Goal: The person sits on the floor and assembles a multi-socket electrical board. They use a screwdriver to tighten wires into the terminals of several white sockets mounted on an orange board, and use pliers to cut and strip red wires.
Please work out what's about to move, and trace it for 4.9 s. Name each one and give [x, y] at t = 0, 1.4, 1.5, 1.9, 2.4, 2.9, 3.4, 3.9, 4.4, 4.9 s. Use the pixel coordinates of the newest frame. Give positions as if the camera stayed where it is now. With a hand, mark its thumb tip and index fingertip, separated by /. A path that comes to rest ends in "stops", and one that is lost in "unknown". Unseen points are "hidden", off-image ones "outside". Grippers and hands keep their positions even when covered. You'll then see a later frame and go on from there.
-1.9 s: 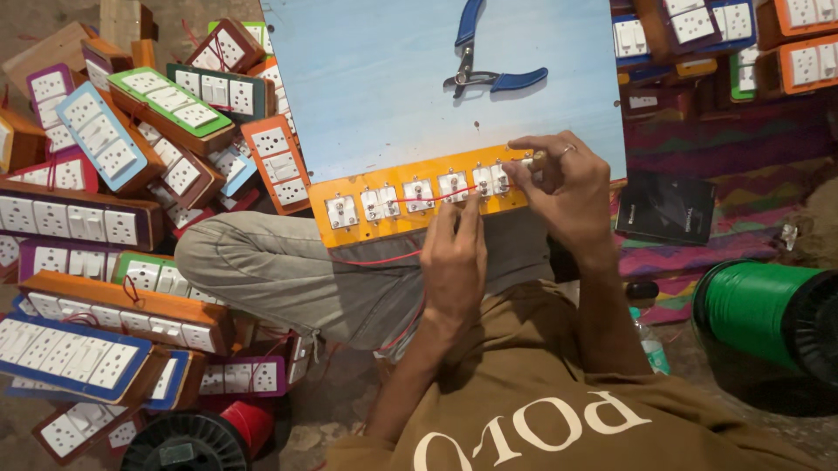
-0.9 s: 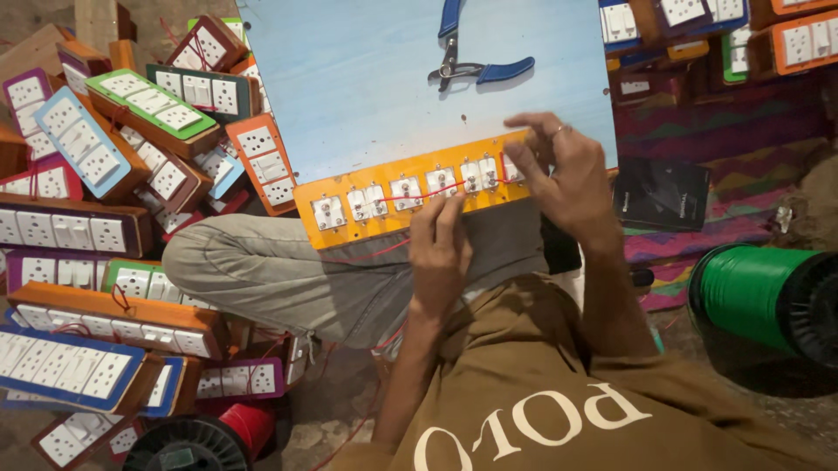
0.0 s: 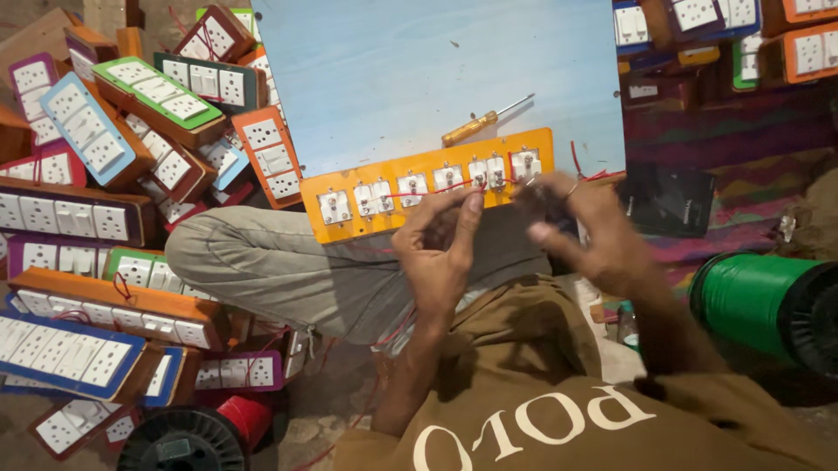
blue-handled pliers: [540, 207] [522, 213] [534, 180] [451, 37] stops
red wire: [452, 191] [459, 264] [448, 224] [386, 255] [369, 304] [366, 324] [363, 321] [367, 316] stops
left hand: [474, 202]/[473, 195] [488, 212]/[453, 243] [483, 204]/[441, 239] [447, 191]/[458, 211] [469, 228]/[479, 206] [460, 250]/[472, 221] [453, 234]/[460, 196] [460, 226]/[468, 186] [468, 216]/[471, 186] [467, 215]/[465, 181]
right hand: [538, 225]/[529, 186] [511, 237]/[504, 217] [515, 199]/[513, 180] [472, 181]/[460, 145] [500, 206]/[519, 200] [498, 205]/[515, 216] [524, 169]/[524, 189] [512, 176]/[517, 181] [491, 192]/[497, 181] [490, 187]/[494, 178]

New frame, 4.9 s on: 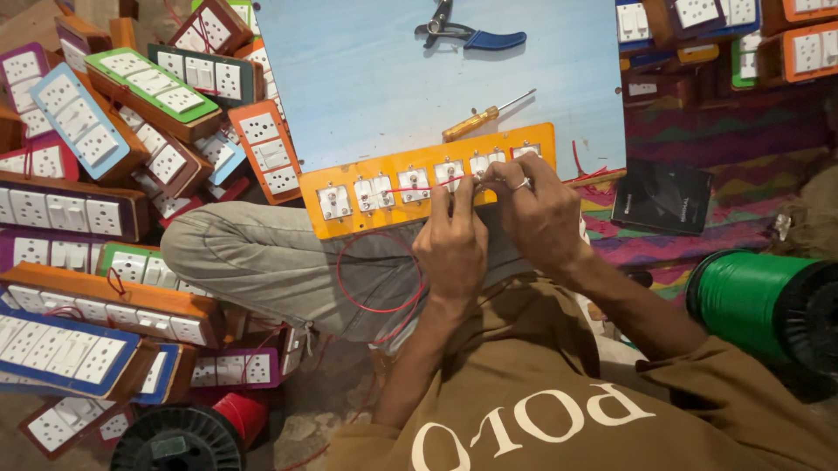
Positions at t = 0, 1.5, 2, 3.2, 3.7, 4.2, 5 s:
blue-handled pliers: [456, 27] [456, 27] [456, 27] hidden [456, 240] [473, 243] [522, 236]
yellow-handled screwdriver: [487, 115] [550, 180] [525, 196] [451, 111] stops
red wire: [369, 309] [373, 306] [369, 304] [344, 278] [344, 278] [345, 281] [437, 208]
left hand: [467, 208]/[467, 174] [486, 194]/[473, 180] [484, 198]/[472, 180] [440, 207]/[431, 186] [442, 208]/[427, 195] [434, 215]/[428, 205] [448, 206]/[432, 203]
right hand: [492, 180]/[496, 171] [540, 174]/[584, 146] [491, 187]/[518, 181] [593, 3]/[567, 5] [455, 253]/[449, 251] [458, 256]/[465, 231] [501, 243]/[525, 211]

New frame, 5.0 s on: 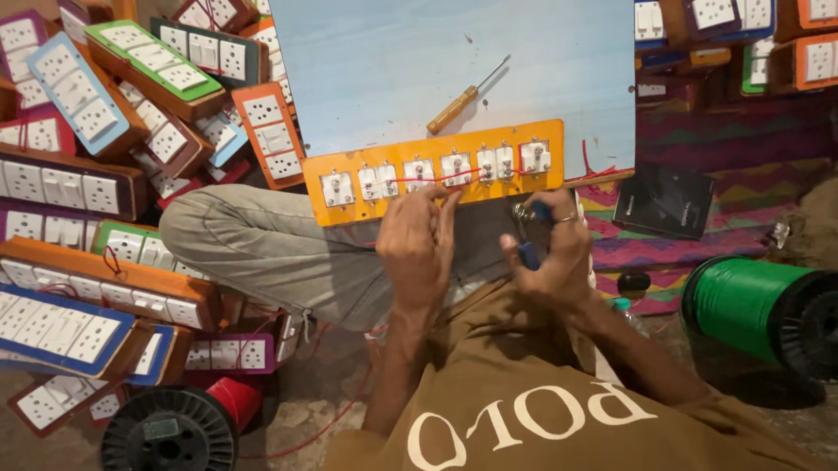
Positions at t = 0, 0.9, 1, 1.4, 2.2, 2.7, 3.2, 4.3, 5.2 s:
blue-handled pliers: [529, 230] [536, 209] [537, 206] [536, 198] [551, 114] [498, 48] stops
yellow-handled screwdriver: [469, 94] [469, 94] [469, 94] [469, 94] [469, 94] [469, 94] [457, 113] [505, 222] [486, 230]
red wire: [443, 199] [483, 186] [483, 184] [476, 180] [481, 185] [425, 187] [426, 173] [430, 180] [425, 183]
left hand: [454, 197]/[438, 193] [480, 181]/[465, 184] [482, 180]/[465, 182] [486, 186]/[472, 180] [523, 198]/[472, 182] [436, 189]/[414, 186] [429, 180]/[407, 183] [429, 186]/[407, 193] [413, 195]/[407, 192]
right hand: [505, 236]/[531, 205] [522, 222]/[544, 164] [525, 226]/[544, 164] [543, 226]/[551, 168] [522, 144]/[550, 77] [460, 117]/[450, 101] [474, 120]/[456, 105] [456, 182]/[464, 165] [452, 185]/[458, 176]

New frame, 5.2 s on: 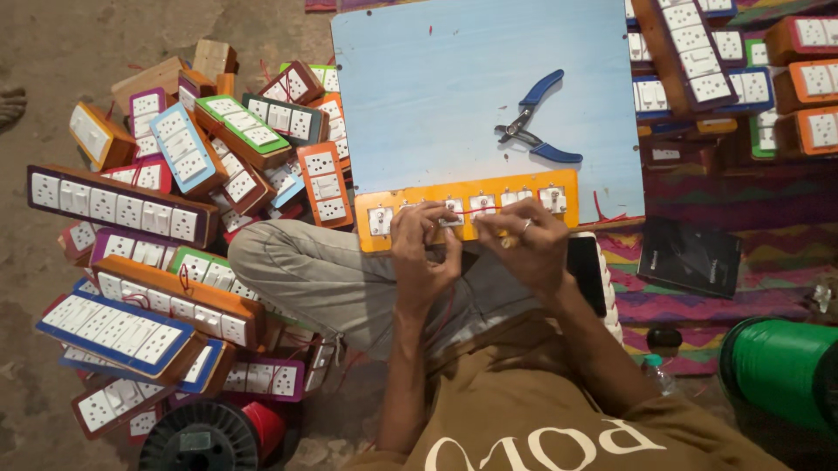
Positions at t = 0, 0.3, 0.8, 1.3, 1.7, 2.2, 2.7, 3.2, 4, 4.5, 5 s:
yellow-handled screwdriver: [501, 239] [520, 236] [518, 242] hidden hidden hidden hidden hidden [504, 254] [514, 247] [517, 243]
red wire: [458, 220] [470, 216] [473, 211] [466, 213] [458, 215] [459, 216] [465, 213] [469, 209] [469, 214] [467, 214] [473, 205]
left hand: [448, 230]/[443, 226] [473, 229]/[458, 226] [485, 214]/[468, 213] [477, 225]/[466, 212] [472, 225]/[460, 211] [466, 221]/[461, 212] [467, 223]/[463, 214] [472, 221]/[456, 215] [473, 225]/[458, 220] stops
right hand: [481, 225]/[486, 217] [493, 217]/[503, 209] [494, 221]/[504, 213] [502, 216]/[505, 181] [480, 216]/[485, 208] [467, 230]/[476, 210] [470, 243]/[469, 226] [519, 197]/[517, 166] [487, 227]/[494, 219] stops

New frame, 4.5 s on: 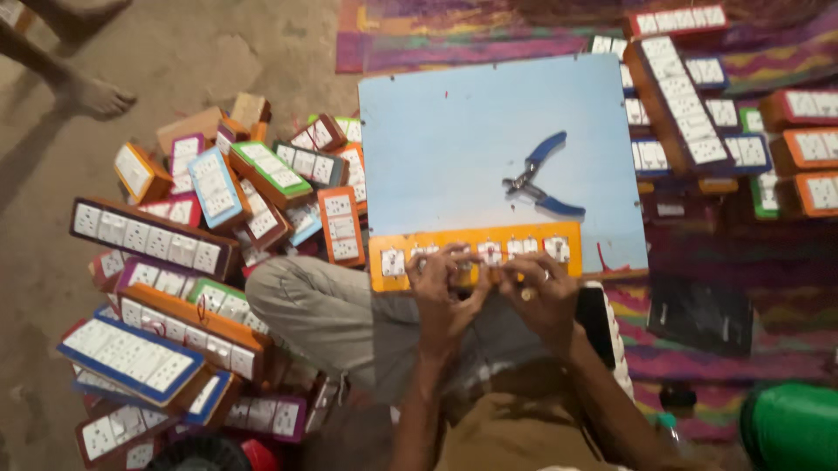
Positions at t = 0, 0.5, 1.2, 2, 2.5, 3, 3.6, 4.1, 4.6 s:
yellow-handled screwdriver: [524, 290] [526, 287] [524, 256] hidden hidden hidden hidden hidden hidden
left hand: [484, 265]/[463, 266] [489, 265]/[467, 264] [488, 267]/[471, 260] [488, 264]/[473, 256] [486, 267]/[481, 262] [472, 273]/[487, 258] [471, 274]/[486, 256] [470, 272]/[479, 265] [470, 272]/[485, 256]
right hand: [502, 271]/[509, 261] [500, 275]/[503, 260] [501, 262]/[505, 223] [490, 256]/[503, 250] [511, 265]/[493, 252] [514, 268]/[495, 253] [509, 272]/[489, 256] [507, 275]/[489, 255] [505, 283]/[498, 260]

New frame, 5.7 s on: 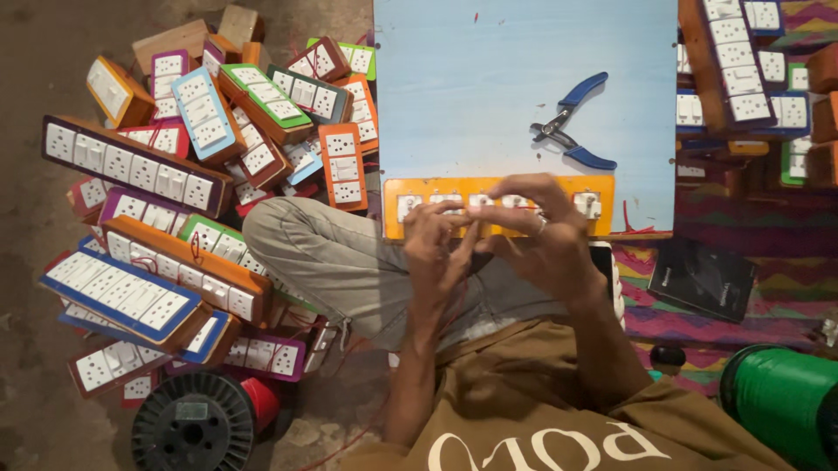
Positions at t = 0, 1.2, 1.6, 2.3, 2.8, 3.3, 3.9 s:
yellow-handled screwdriver: hidden hidden hidden hidden hidden [480, 249] [506, 178]
red wire: [463, 217] [463, 219] [463, 219] [466, 225] [462, 222] [461, 220] [492, 220]
left hand: [477, 222]/[461, 221] [466, 241]/[468, 221] [466, 237]/[466, 218] [473, 238]/[477, 209] [475, 238]/[475, 211] [482, 239]/[478, 216] [491, 222]/[485, 211]
right hand: [486, 226]/[480, 211] [498, 222]/[487, 222] [498, 220]/[487, 222] [488, 232]/[479, 222] [501, 238]/[480, 222] [489, 248]/[480, 226] [525, 139]/[532, 107]

